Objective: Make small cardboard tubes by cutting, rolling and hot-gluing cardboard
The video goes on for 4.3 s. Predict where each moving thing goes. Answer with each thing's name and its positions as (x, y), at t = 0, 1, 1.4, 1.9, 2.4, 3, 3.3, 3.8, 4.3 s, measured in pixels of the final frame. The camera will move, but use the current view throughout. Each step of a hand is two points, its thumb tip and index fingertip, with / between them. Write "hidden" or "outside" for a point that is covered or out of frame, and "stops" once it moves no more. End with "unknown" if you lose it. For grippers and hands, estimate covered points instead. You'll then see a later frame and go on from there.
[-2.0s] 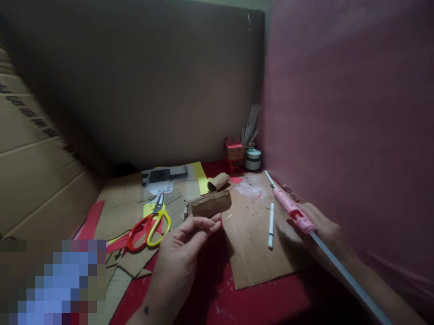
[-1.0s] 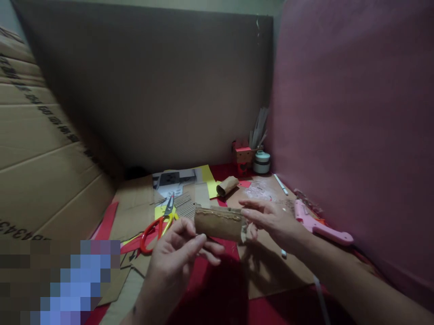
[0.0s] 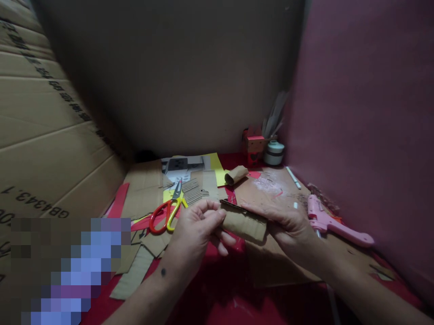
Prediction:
wide rolled cardboard tube: (243, 223) (240, 225) (240, 224) (239, 219) (239, 219) (241, 220) (248, 220) (247, 218) (244, 213)
left hand: (229, 210)/(226, 213) (223, 209)/(226, 215) (229, 208)/(229, 214) (226, 207)/(226, 210) (227, 211)/(229, 213) (231, 212)/(231, 217) (239, 215)/(238, 219) (245, 216)/(244, 220) (244, 218)/(243, 214)
right hand: (257, 224)/(243, 207) (262, 227)/(238, 213) (270, 228)/(242, 215) (260, 236)/(265, 217) (261, 230)/(257, 217) (260, 221)/(257, 223) (253, 217)/(268, 225) (254, 219)/(271, 225) (266, 215)/(266, 216)

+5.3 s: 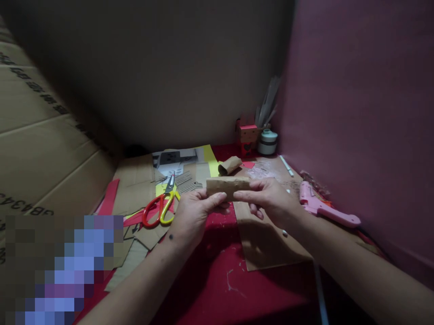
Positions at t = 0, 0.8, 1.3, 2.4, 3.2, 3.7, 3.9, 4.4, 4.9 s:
wide rolled cardboard tube: (228, 188) (232, 190) (232, 190) (231, 190) (227, 192) (222, 191) (240, 212) (247, 214) (255, 187)
left hand: (228, 195)/(228, 196) (224, 196)/(220, 211) (223, 197)/(219, 210) (228, 202)/(228, 190) (230, 203)/(228, 194) (221, 198)/(217, 201) (229, 210)/(233, 213) (230, 214)/(230, 215) (226, 202)/(232, 198)
right hand: (234, 194)/(237, 201) (237, 198)/(237, 198) (240, 188)/(248, 201) (242, 195)/(247, 204) (239, 197)/(243, 210) (244, 213)/(247, 172) (236, 250)/(237, 172) (232, 233)/(228, 203) (249, 186)/(246, 178)

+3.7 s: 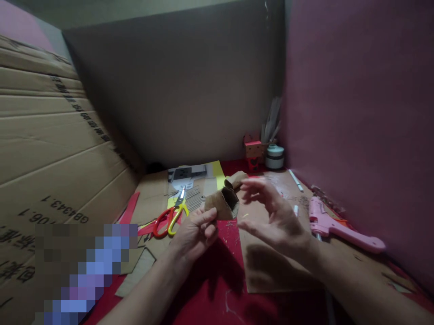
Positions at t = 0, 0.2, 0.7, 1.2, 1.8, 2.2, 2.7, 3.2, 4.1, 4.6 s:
wide rolled cardboard tube: (221, 204) (234, 225) (241, 227) (250, 200) (245, 222) (243, 229) (227, 208) (228, 209) (231, 202) (230, 206)
left hand: (219, 211)/(217, 214) (225, 222)/(230, 226) (226, 226)/(226, 228) (223, 215)/(231, 211) (232, 222)/(225, 200) (235, 228)/(235, 219) (226, 213)/(223, 202) (227, 214)/(222, 200) (224, 213)/(222, 212) (226, 208)/(232, 209)
right hand: (238, 226)/(240, 185) (229, 263)/(229, 186) (226, 245)/(221, 215) (243, 199)/(242, 192) (240, 201)/(230, 212) (239, 200)/(232, 222) (229, 220)/(221, 205) (229, 218)/(221, 205) (235, 212)/(230, 204) (234, 216)/(229, 211)

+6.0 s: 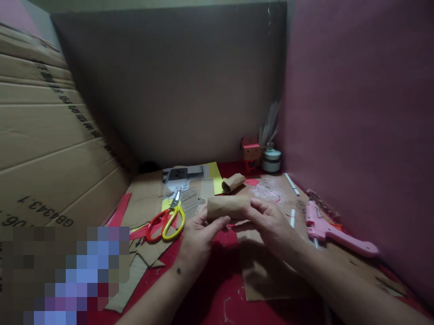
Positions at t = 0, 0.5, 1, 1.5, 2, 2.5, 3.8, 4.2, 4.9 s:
wide rolled cardboard tube: (228, 208) (230, 208) (232, 209) (229, 207) (231, 205) (235, 212) (233, 204) (231, 208) (259, 182)
left hand: (230, 217)/(230, 209) (226, 217)/(231, 210) (228, 215)/(234, 203) (224, 212)/(228, 211) (226, 210)/(232, 214) (231, 214)/(237, 217) (225, 211)/(228, 216) (222, 210)/(224, 219) (212, 209)/(212, 208)
right hand: (241, 207)/(231, 205) (243, 204)/(232, 203) (238, 216)/(232, 206) (237, 214)/(229, 207) (238, 214)/(233, 210) (235, 216)/(234, 214) (241, 205)/(240, 208) (237, 208)/(238, 212) (259, 179)/(256, 181)

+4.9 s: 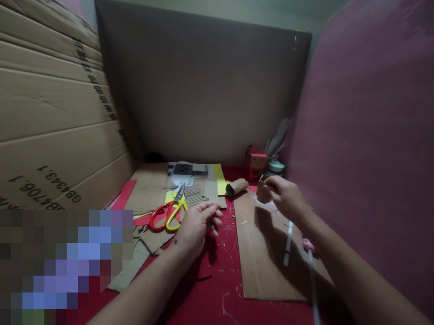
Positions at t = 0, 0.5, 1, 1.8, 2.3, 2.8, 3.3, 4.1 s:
flat rectangular cardboard sheet: (151, 187) (151, 187) (151, 187) (148, 185) (147, 183) (144, 182) (141, 180) (216, 177)
left hand: (220, 206)/(220, 206) (224, 209)/(223, 215) (243, 231)/(234, 236) unknown
right hand: (266, 187)/(262, 188) (265, 181)/(260, 181) (241, 204)/(244, 212) (242, 205)/(247, 214) (243, 205)/(246, 213) (241, 205)/(243, 217) (244, 202)/(247, 218) (249, 195)/(253, 207)

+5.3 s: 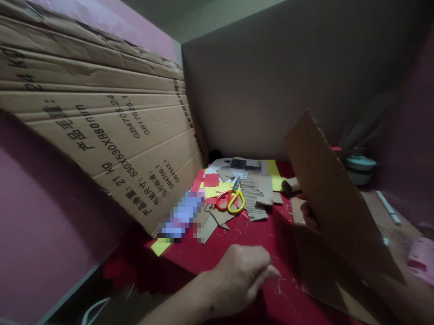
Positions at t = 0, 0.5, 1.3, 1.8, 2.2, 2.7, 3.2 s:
flat rectangular cardboard sheet: hidden hidden (291, 191) (280, 212) (276, 193) stops
left hand: (275, 271)/(270, 286) (302, 201)/(297, 203) (268, 184)/(265, 188) (266, 197)/(257, 196) (301, 207)/(300, 202) (299, 211)/(302, 218) (291, 208)/(292, 214)

